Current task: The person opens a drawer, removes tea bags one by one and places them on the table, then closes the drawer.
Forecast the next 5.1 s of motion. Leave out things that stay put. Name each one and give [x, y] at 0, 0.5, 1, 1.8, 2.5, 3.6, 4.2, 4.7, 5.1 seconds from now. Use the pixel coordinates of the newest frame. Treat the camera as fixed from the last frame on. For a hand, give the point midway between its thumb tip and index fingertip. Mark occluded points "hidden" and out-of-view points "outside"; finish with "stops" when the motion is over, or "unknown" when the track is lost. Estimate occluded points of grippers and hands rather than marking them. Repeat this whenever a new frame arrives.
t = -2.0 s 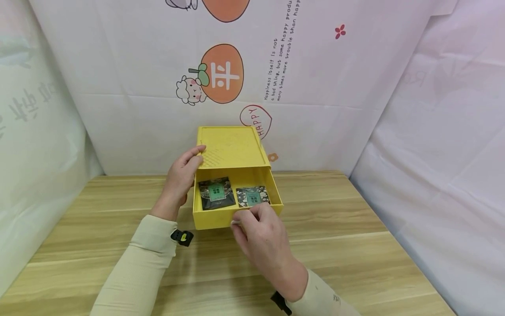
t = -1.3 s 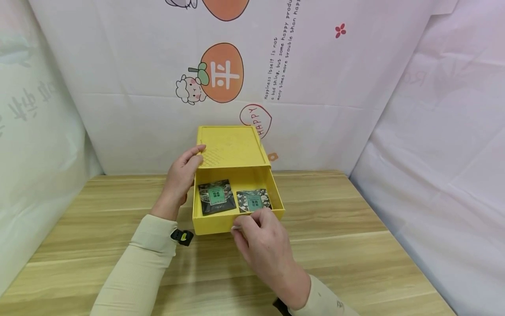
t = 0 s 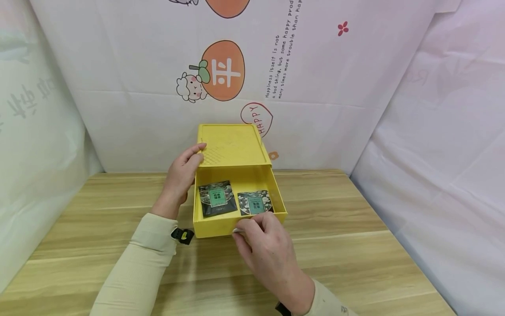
right hand: [241, 232] [243, 230] [245, 222] [242, 175] [236, 184] [228, 190] [226, 194] [225, 198] [227, 198]

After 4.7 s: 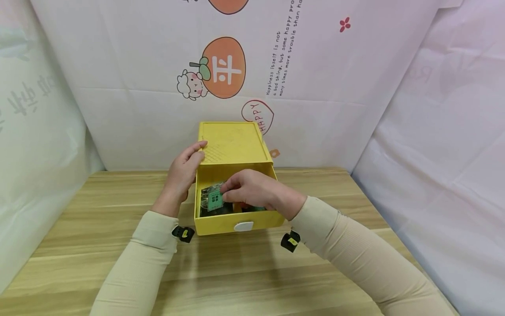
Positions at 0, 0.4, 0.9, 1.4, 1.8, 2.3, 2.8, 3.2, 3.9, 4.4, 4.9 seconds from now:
dark tea bag with green label: [216, 199] [222, 198] [226, 192] [234, 185] [241, 169] [267, 146] [286, 141] [290, 144] [283, 158] [279, 166] [277, 175]
right hand: [226, 196] [227, 196] [235, 192] [243, 183] [252, 167] [279, 144] [297, 138] [302, 142] [294, 156] [290, 164] [287, 173]

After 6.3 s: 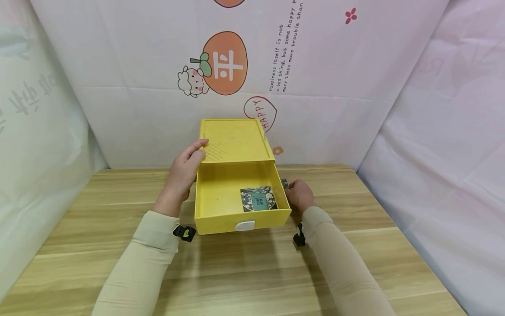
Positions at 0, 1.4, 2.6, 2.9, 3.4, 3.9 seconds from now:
right hand: [293, 189] [292, 192] [294, 186] [298, 178] [299, 164] [297, 150]

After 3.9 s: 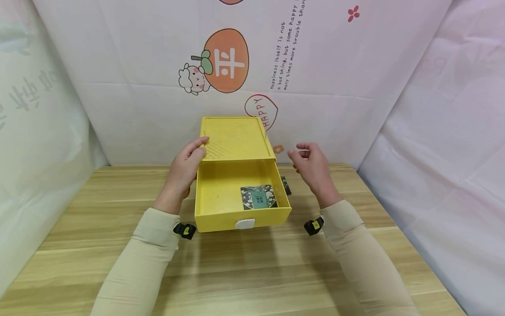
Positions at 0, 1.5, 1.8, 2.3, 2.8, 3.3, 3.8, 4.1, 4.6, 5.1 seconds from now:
right hand: [298, 149] [260, 179] [258, 184] [258, 195] [260, 198] [259, 197] [260, 200] [262, 201] stops

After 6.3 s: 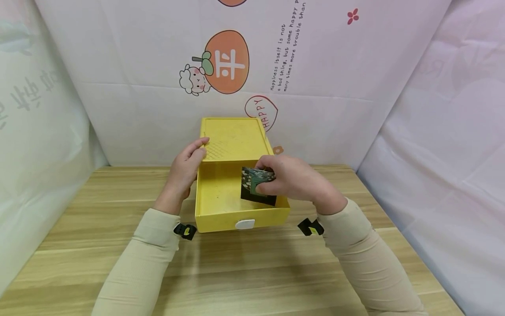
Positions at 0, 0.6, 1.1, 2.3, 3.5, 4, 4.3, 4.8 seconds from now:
floral tea bag with teal label: [259, 186] [260, 174] [263, 164] [302, 141] [306, 149] [306, 153] [306, 157] [304, 160]
right hand: [262, 183] [263, 169] [268, 156] [304, 132] [314, 151] [315, 160] [314, 162] [315, 165]

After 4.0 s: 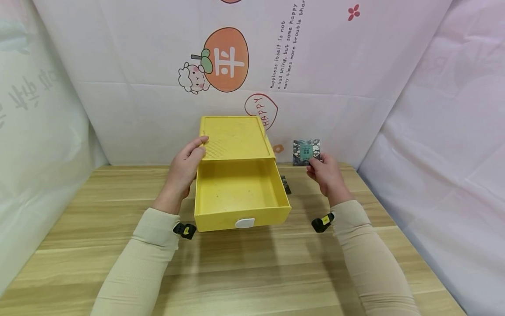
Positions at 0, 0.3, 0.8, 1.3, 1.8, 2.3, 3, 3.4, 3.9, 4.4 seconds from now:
floral tea bag with teal label: [306, 152] [306, 156] [304, 159] [301, 164] [300, 169] [300, 174] [300, 180] stops
right hand: [315, 158] [315, 161] [315, 164] [312, 169] [312, 174] [312, 179] [312, 184] [311, 186] [312, 191] [312, 193]

